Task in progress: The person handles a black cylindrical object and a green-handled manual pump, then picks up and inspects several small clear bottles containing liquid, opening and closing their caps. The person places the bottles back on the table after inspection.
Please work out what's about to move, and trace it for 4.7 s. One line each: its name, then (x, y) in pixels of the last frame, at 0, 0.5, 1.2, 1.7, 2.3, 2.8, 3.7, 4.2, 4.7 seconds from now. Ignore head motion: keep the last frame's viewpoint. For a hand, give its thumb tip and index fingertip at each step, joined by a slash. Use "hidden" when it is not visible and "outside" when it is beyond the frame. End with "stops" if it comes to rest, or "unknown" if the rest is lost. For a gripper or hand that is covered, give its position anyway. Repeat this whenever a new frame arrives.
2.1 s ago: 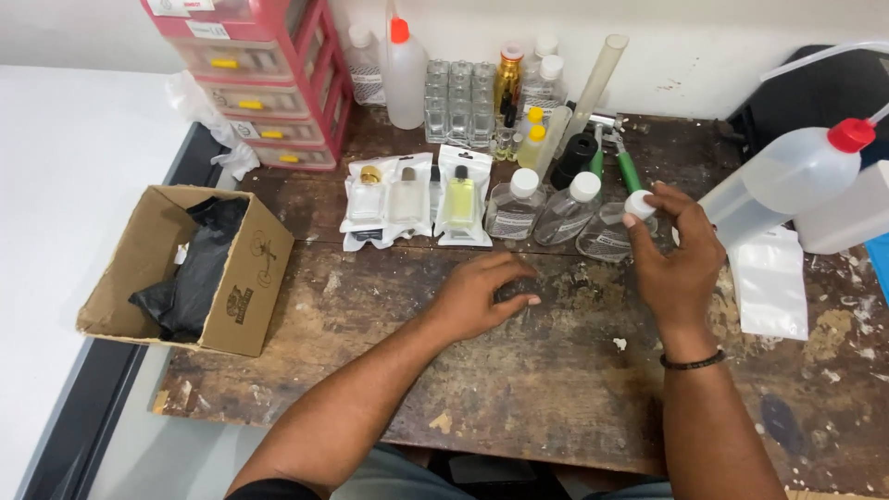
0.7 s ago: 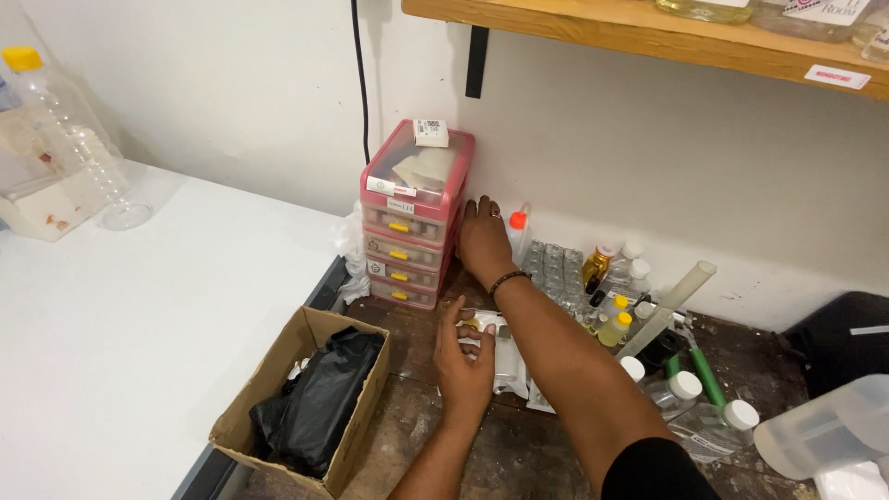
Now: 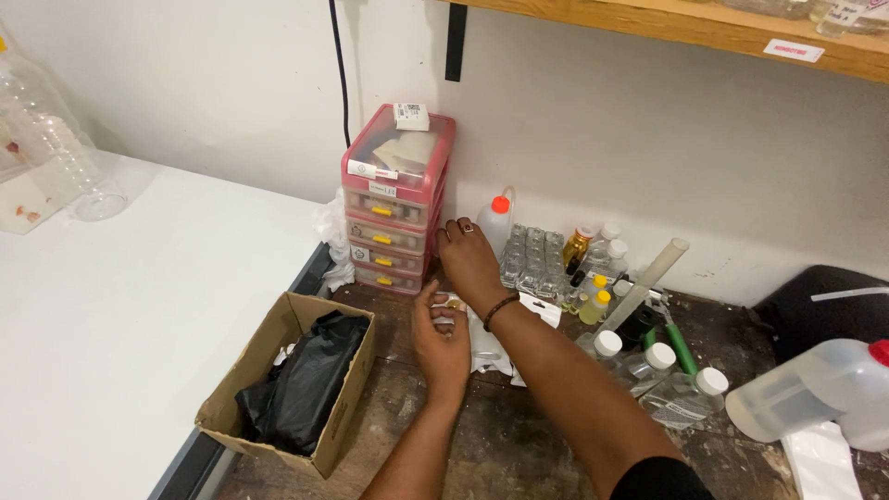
clear flat bottle with patterned label: hidden (541, 340) (683, 462) (662, 462) (644, 435) (655, 432) (656, 430) (660, 432) (653, 430)
white screw cap: hidden (564, 328) (691, 415) (682, 409) (657, 385) (674, 378) (670, 380) (670, 381) (674, 397)
left hand: (459, 311)/(436, 285) (567, 373)/(531, 319) (684, 473)/(669, 419) (626, 435)/(641, 416) (611, 418)/(626, 391) (628, 421)/(636, 384) (630, 406)/(651, 386) (630, 408)/(645, 386) (660, 480)/(641, 393)
right hand: (446, 245)/(443, 241) (563, 342)/(553, 317) (687, 431)/(689, 399) (688, 408)/(681, 399) (669, 426)/(666, 398) (687, 410)/(682, 394) (689, 418)/(648, 389) (696, 415)/(658, 391) (645, 437)/(674, 401)

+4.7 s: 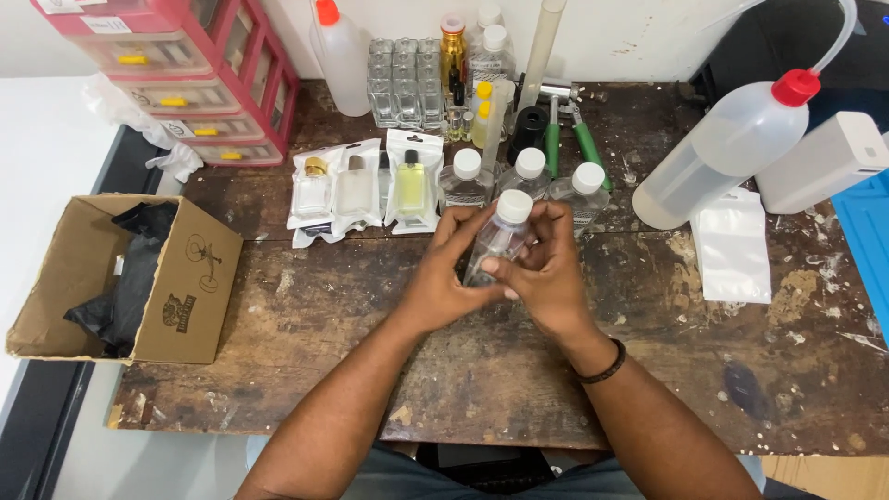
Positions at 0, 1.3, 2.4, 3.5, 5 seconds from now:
clear flat bottle with patterned label: (497, 247) (489, 246) (500, 282) (486, 370) (493, 274)
white screw cap: (514, 207) (495, 188) (516, 242) (569, 352) (537, 219)
left hand: (513, 294)/(492, 211) (484, 255)/(476, 198) (498, 302)/(494, 249) (484, 401)/(502, 335) (491, 292)/(491, 230)
right hand: (492, 257)/(531, 211) (520, 233)/(521, 206) (511, 252)/(521, 223) (594, 386)/(583, 369) (553, 225)/(543, 209)

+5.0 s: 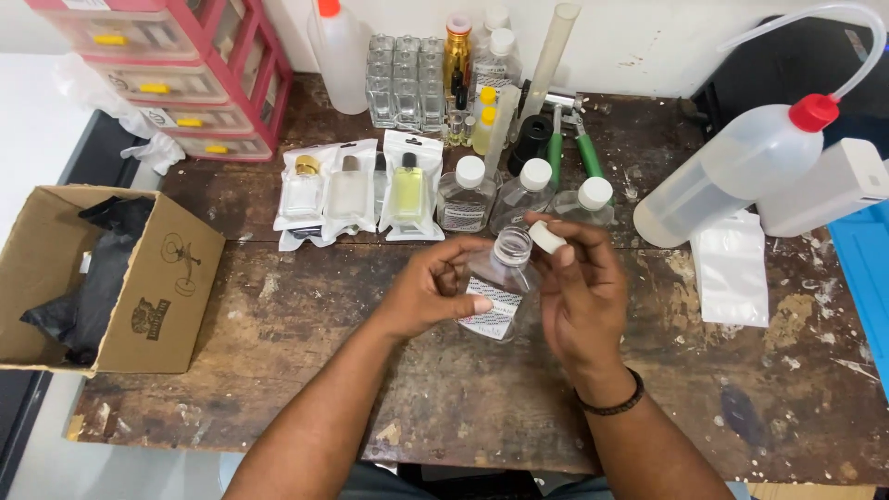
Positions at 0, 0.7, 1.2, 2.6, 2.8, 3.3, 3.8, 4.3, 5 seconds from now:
clear flat bottle with patterned label: (496, 292) (504, 391) (478, 359) (497, 296) (497, 294) (492, 279) (493, 275) (489, 254) (476, 249)
white screw cap: (547, 237) (609, 386) (600, 371) (523, 251) (522, 252) (519, 251) (519, 250) (503, 224) (483, 222)
left hand: (493, 311)/(495, 245) (477, 420)/(506, 356) (446, 371)/(506, 344) (495, 311)/(499, 251) (496, 310)/(498, 253) (498, 301)/(492, 248) (498, 295)/(489, 250) (483, 276)/(476, 213) (465, 263)/(453, 216)
right hand: (565, 245)/(554, 227) (633, 419)/(628, 383) (657, 373)/(627, 373) (518, 259)/(533, 245) (519, 260)/(526, 249) (514, 260)/(524, 252) (512, 263)/(521, 256) (495, 272)/(521, 208) (489, 260)/(500, 222)

